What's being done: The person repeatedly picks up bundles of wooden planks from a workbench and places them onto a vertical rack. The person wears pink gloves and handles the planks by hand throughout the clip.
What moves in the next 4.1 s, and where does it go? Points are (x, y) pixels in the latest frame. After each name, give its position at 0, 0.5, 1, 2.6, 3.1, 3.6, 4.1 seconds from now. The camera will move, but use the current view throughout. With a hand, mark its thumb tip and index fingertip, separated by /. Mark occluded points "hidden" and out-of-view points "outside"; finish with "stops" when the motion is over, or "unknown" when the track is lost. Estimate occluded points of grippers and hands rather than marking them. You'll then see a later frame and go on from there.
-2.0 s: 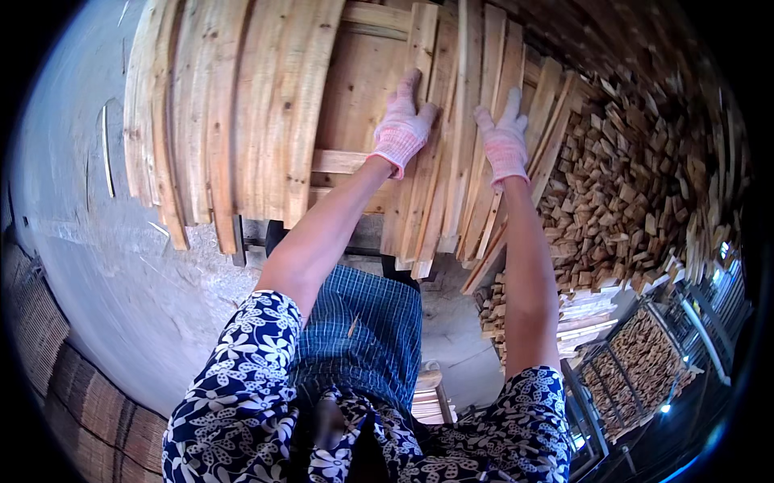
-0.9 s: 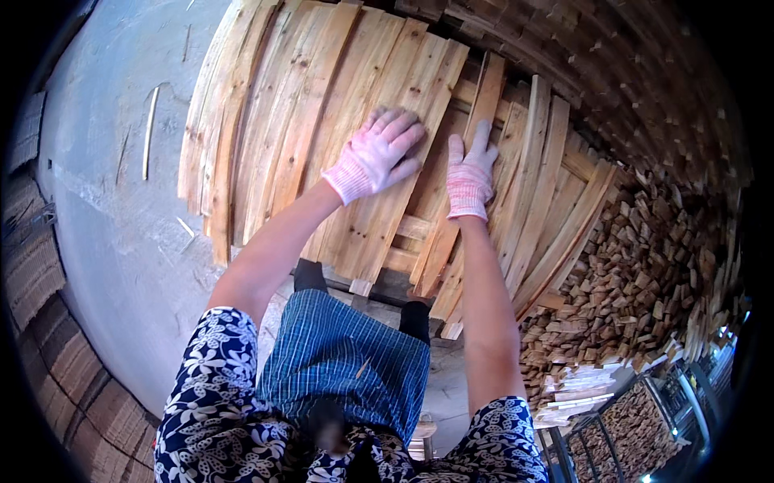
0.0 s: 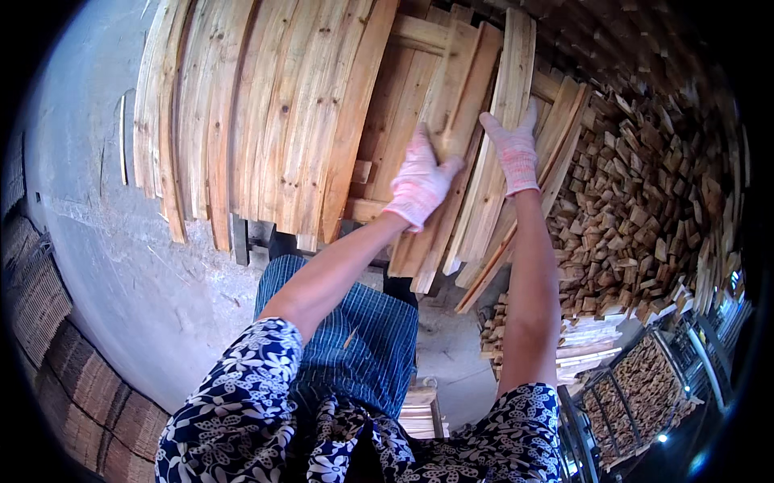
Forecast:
pair of reddish wooden planks: (445, 157) (412, 125) (382, 105) (363, 122) stops
whitish wooden plank: (474, 181) (474, 181) (474, 181) (387, 124) (402, 130) stops
pale wooden plank: (502, 133) (502, 151) (499, 154) (428, 126) stops
bunch of thin wooden slats: (169, 121) (169, 121) (169, 121) (169, 127) (113, 159) (126, 169) (201, 138)
bunch of brown wooden slats: (538, 193) (538, 193) (538, 193) (538, 193) (538, 193) (527, 194) (519, 186)
left hand: (458, 158)/(414, 125) (432, 144)/(425, 103) (438, 161)/(431, 114) (185, 138)/(170, 113) (115, 128)/(118, 118) (126, 139)/(112, 127) (226, 120)/(183, 112)
right hand: (481, 118)/(529, 102) (479, 144)/(528, 130) (477, 145)/(522, 124) (443, 108)/(477, 97) (433, 174)/(449, 153) (517, 162)/(551, 153) (514, 163)/(545, 157)

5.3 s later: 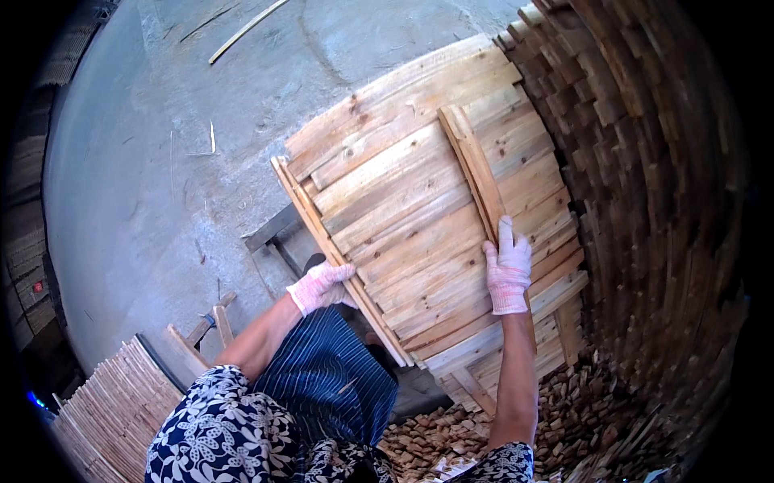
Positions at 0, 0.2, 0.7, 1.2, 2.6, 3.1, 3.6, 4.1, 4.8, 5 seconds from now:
bunch of thin wooden slats: (336, 263) (338, 264) (319, 259) (312, 293) (407, 264) (395, 260) stops
bunch of brown wooden slats: (490, 211) (529, 145) (517, 121) (574, 222) stops
left hand: (350, 268)/(365, 263) (356, 271)/(367, 258) (332, 270)/(337, 266) (324, 297)/(333, 297) (351, 359)/(354, 350) (410, 470)/(415, 455) (441, 479)/(451, 460) (433, 478)/(446, 459) (440, 468)/(437, 451) (445, 465)/(435, 455)
right hand: (486, 246)/(505, 216) (527, 186)/(543, 152) (518, 158)/(527, 127) (489, 268)/(507, 247) (420, 291)/(428, 273) (408, 476)/(406, 477) (425, 476)/(407, 478) (423, 481)/(407, 475) (409, 465)/(407, 474) (409, 481)/(410, 469)

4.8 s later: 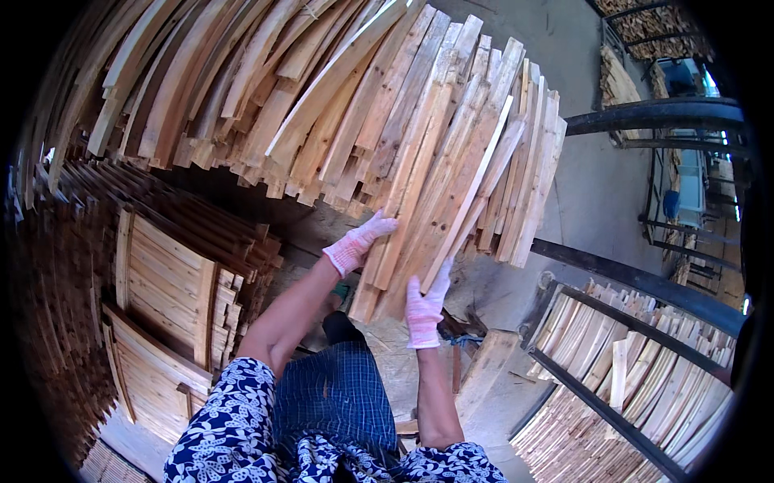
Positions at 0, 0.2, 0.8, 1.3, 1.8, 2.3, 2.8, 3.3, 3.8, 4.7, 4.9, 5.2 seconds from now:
bundle of wooden planks: (435, 193) (428, 193) (384, 249) (309, 317) (191, 393) (159, 390) (161, 403) (161, 403) (157, 402) (158, 416) (161, 426) (160, 423)
single narrow wooden plank: hidden hidden hidden hidden (216, 383) (150, 351) (142, 341) (161, 428) stops
left hand: (395, 223)/(391, 216) (381, 220)/(391, 225) (359, 318)/(353, 261) (300, 379)/(296, 310) (210, 451)/(201, 411) (191, 422)/(169, 420) (163, 366)/(150, 350) (199, 455)/(184, 452) (175, 415)/(161, 407) (181, 427)/(178, 419) (184, 430)/(178, 430) (180, 424)/(175, 420)
right hand: (410, 281)/(448, 260) (443, 274)/(440, 253) (411, 274)/(411, 255) (323, 355)/(375, 315) (214, 436)/(227, 405) (197, 411)/(193, 390) (193, 275)/(182, 241) (170, 314)/(164, 290) (160, 394)/(150, 374) (160, 384)/(141, 365) (152, 390)/(141, 362) (156, 388)/(152, 363)

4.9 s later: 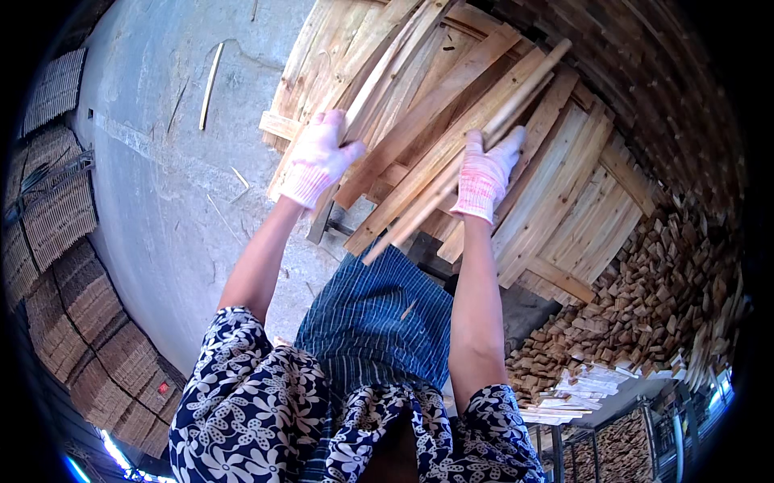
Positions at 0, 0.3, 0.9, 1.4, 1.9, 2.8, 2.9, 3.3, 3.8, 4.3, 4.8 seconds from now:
bundle of wooden planks: (369, 97) (378, 97) (510, 183) (428, 100) (467, 146) (457, 121) (460, 118) (428, 111) (493, 147) stops
left hand: (360, 146)/(343, 116) (368, 134)/(354, 102) (460, 260)/(452, 209) (385, 154)/(384, 123) (454, 190)/(433, 136) (423, 159)/(432, 120) (422, 158)/(428, 116) (417, 133)/(417, 93) (544, 350)/(544, 334) (586, 339)/(571, 322) (553, 345)/(560, 326)
right hand: (472, 128)/(522, 130) (464, 127)/(502, 133) (521, 220)/(552, 199) (590, 214)/(611, 206) (567, 187)/(583, 175) (576, 233)/(605, 221) (592, 231)/(610, 220) (574, 194)/(584, 181) (556, 382)/(558, 380) (579, 383)/(580, 390) (565, 357)/(574, 367)

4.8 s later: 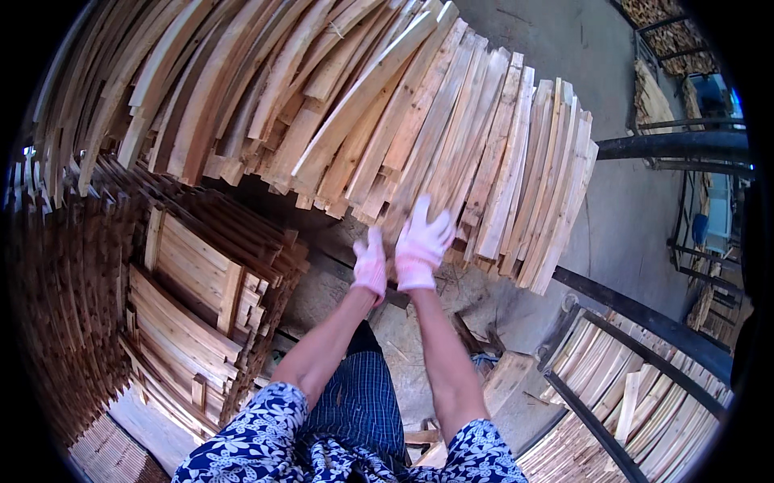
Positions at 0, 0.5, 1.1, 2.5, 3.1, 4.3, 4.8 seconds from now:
bundle of wooden planks: (441, 157) (418, 214) (317, 354) (181, 286) (186, 280) (184, 265) (181, 270)
left hand: (386, 248)/(364, 233) (401, 233)/(394, 228) (332, 367)/(332, 336) (212, 331)/(203, 339) (212, 334)/(205, 342) (195, 302)/(177, 297) (200, 300)/(186, 292)
right hand: (408, 221)/(428, 195) (415, 244)/(422, 234) (350, 354)/(379, 333) (207, 283)/(192, 248) (221, 271)/(207, 237) (210, 243)/(223, 215) (215, 258)/(197, 239)

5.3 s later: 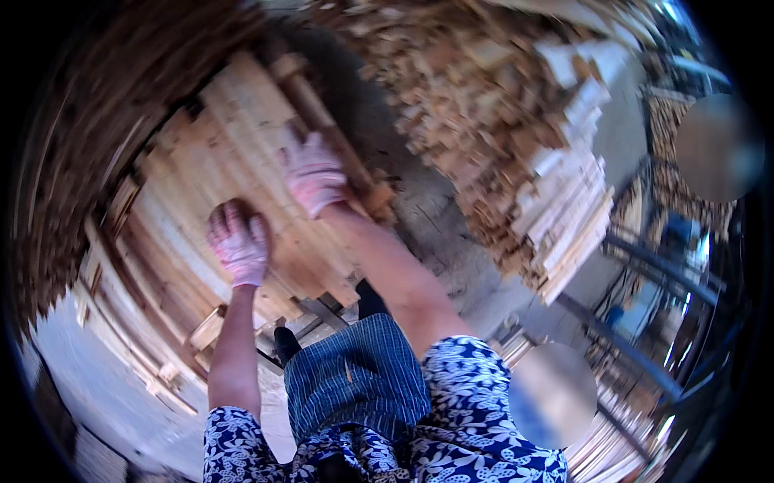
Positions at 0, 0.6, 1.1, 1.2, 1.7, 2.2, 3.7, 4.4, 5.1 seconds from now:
bundle of wooden planks: hidden (564, 207) (563, 210) (562, 208) (538, 233) (481, 291) (224, 231) (167, 346) (145, 354)
left hand: (254, 218)/(231, 201) (438, 260)/(443, 243) (532, 232)/(531, 200) (535, 228)/(531, 198) (519, 250)/(494, 233) (452, 329)/(428, 299) (249, 262)/(209, 259) (227, 375)/(192, 362) (148, 362)/(129, 354)
right hand: (284, 158)/(294, 133) (519, 260)/(549, 251) (522, 254)/(546, 245) (519, 249)/(545, 245) (520, 260)/(506, 249) (449, 328)/(436, 314) (352, 155)/(353, 128) (256, 228)/(264, 179) (131, 357)/(125, 323)

